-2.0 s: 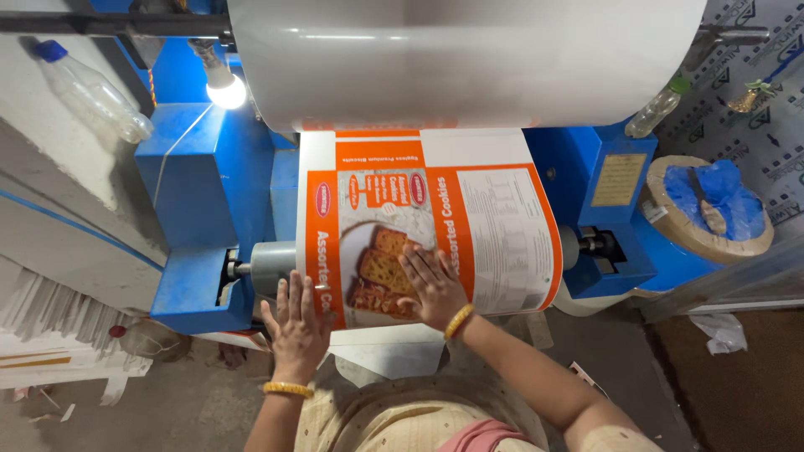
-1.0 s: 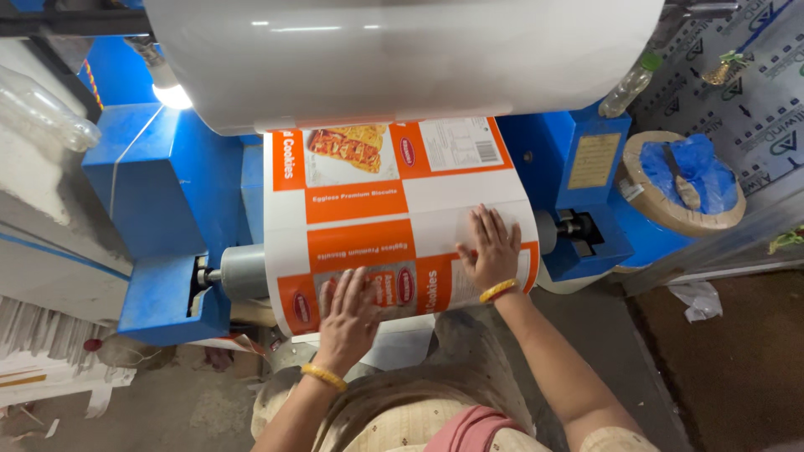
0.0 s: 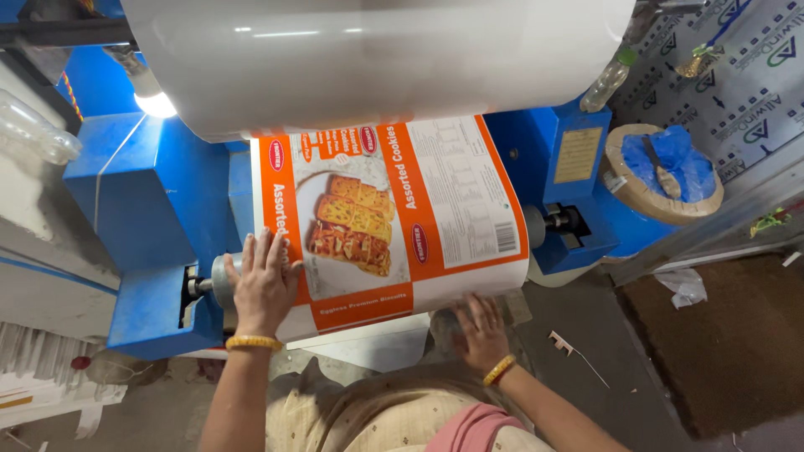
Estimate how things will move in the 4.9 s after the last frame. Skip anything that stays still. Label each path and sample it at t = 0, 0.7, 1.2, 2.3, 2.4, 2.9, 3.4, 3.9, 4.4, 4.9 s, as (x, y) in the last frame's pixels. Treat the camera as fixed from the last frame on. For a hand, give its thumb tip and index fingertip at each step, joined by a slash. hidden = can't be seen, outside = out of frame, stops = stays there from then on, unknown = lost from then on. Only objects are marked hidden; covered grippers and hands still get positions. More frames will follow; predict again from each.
left hand: (299, 263)/(279, 235) (314, 344)/(295, 318) (328, 348)/(317, 327) (315, 265)/(292, 233) (307, 274)/(281, 241) (325, 332)/(295, 301) (329, 373)/(307, 341) (393, 324)/(384, 292) (352, 264)/(336, 229) (314, 314)/(288, 281)
right hand: (451, 333)/(453, 301) (367, 243)/(368, 208) (481, 193)/(493, 175) (493, 304)/(503, 277) (490, 308)/(498, 280) (374, 323)/(362, 292) (442, 223)/(449, 198) (467, 260)/(486, 229) (473, 312)/(483, 281) (419, 305)/(417, 272)

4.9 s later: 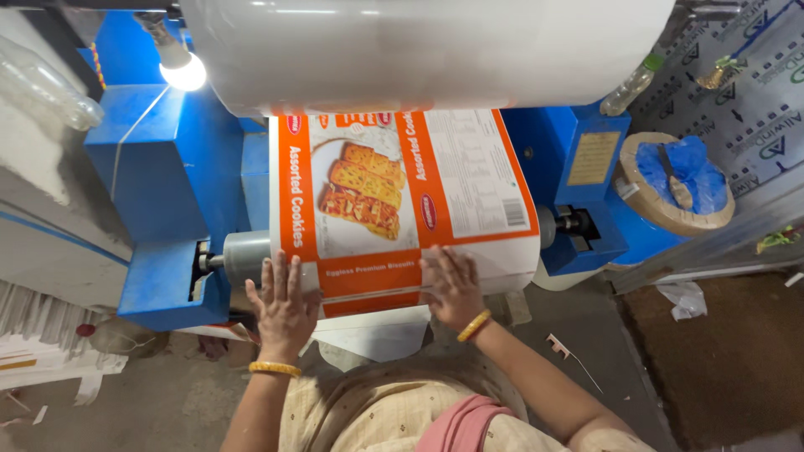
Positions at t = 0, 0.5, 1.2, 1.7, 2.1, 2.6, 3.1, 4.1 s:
left hand: (319, 293)/(297, 258) (319, 341)/(304, 311) (399, 299)/(397, 269) (357, 243)/(344, 209) (316, 277)/(293, 239) (322, 329)/(304, 298) (332, 329)/(323, 305) (314, 266)/(295, 232)
right hand: (421, 293)/(422, 261) (422, 232)/(425, 201) (469, 279)/(485, 245) (472, 321)/(477, 290) (429, 303)/(427, 273) (406, 250)/(412, 215) (469, 238)/(484, 209) (466, 312)/(471, 284)

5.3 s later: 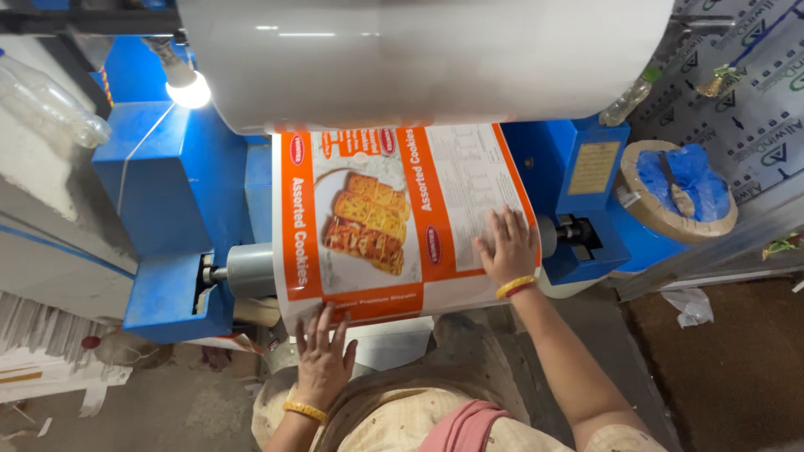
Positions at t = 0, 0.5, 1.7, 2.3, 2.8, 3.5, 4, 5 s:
left hand: (355, 340)/(346, 312) (419, 289)/(423, 257) (332, 350)/(309, 311) (356, 376)/(348, 335) (379, 385)/(375, 345) (407, 307)/(406, 275) (413, 216)/(395, 180) (317, 296)/(290, 264)
right hand: (477, 240)/(494, 211) (476, 295)/(495, 262) (391, 282)/(390, 244) (426, 265)/(433, 224) (433, 212)/(441, 184) (485, 205)/(494, 183) (498, 261)/(512, 234) (361, 263)/(361, 224)

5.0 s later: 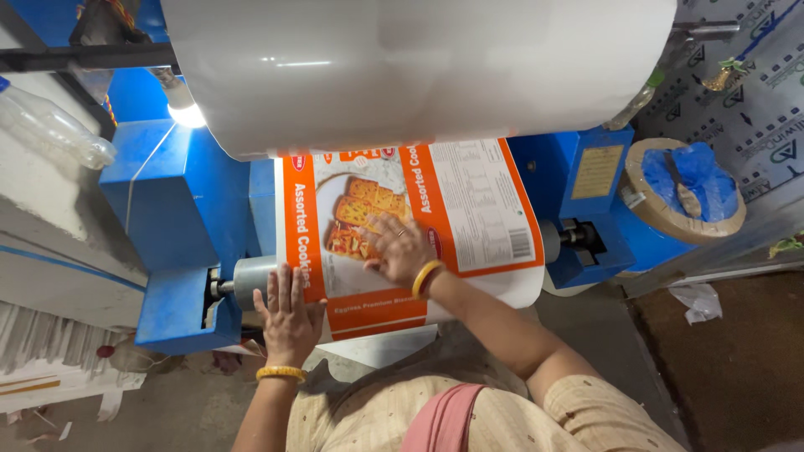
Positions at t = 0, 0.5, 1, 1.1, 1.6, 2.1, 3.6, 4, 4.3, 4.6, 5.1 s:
left hand: (324, 301)/(296, 270) (331, 329)/(319, 308) (435, 285)/(435, 247) (428, 266)/(426, 231) (313, 251)/(291, 224) (325, 317)/(299, 287) (363, 236)/(354, 215) (304, 267)/(286, 243) (311, 310)/(291, 286) (308, 329)/(294, 311) (413, 313)/(413, 277)
right hand: (366, 267)/(365, 229) (481, 212)/(492, 189) (494, 260)/(508, 232) (495, 273)/(511, 245) (494, 314)/(506, 284) (370, 288)/(366, 246) (515, 273)/(523, 255) (472, 292)/(473, 262) (372, 280)/(369, 241) (426, 207)/(433, 180) (488, 221)/(498, 199)

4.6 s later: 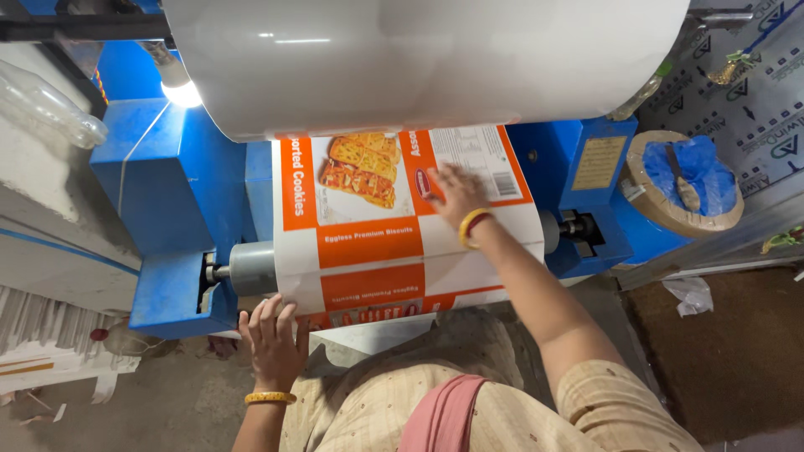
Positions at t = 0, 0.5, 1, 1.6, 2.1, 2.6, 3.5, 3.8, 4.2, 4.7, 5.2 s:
left hand: (305, 320)/(292, 301) (413, 305)/(413, 269) (346, 214)/(325, 183) (311, 294)/(285, 263) (316, 327)/(299, 304) (426, 292)/(429, 256) (318, 260)/(289, 229) (326, 300)/(297, 269) (320, 328)/(303, 305) (407, 305)/(410, 273) (367, 232)/(349, 198)
right hand: (426, 197)/(434, 170) (489, 213)/(500, 191) (496, 264)/(513, 237) (369, 312)/(357, 274) (448, 191)/(463, 164) (488, 231)/(496, 202) (437, 288)/(438, 257) (371, 294)/(360, 259) (441, 209)/(449, 181) (513, 224)/(514, 200) (510, 275)/(518, 252)

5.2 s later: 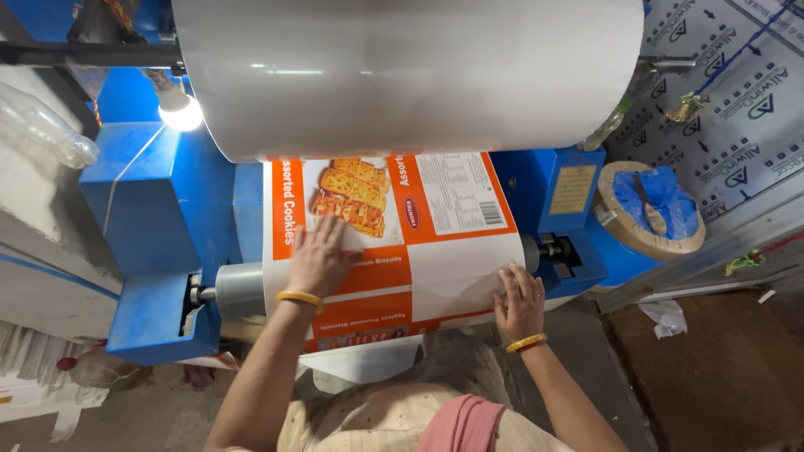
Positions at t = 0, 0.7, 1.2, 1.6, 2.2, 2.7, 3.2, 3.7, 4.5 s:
left hand: (358, 252)/(340, 218) (322, 313)/(298, 282) (312, 356)/(302, 336) (362, 338)/(360, 314) (384, 258)/(374, 227) (322, 285)/(305, 254) (319, 347)/(313, 321) (338, 353)/(333, 331) (377, 273)/(368, 240)
right hand: (496, 293)/(503, 271) (377, 335)/(364, 305) (436, 232)/(442, 208) (467, 248)/(476, 223) (476, 301)/(488, 277) (425, 313)/(422, 286) (390, 273)/(392, 239) (486, 229)/(496, 211) (494, 310)/(509, 284)

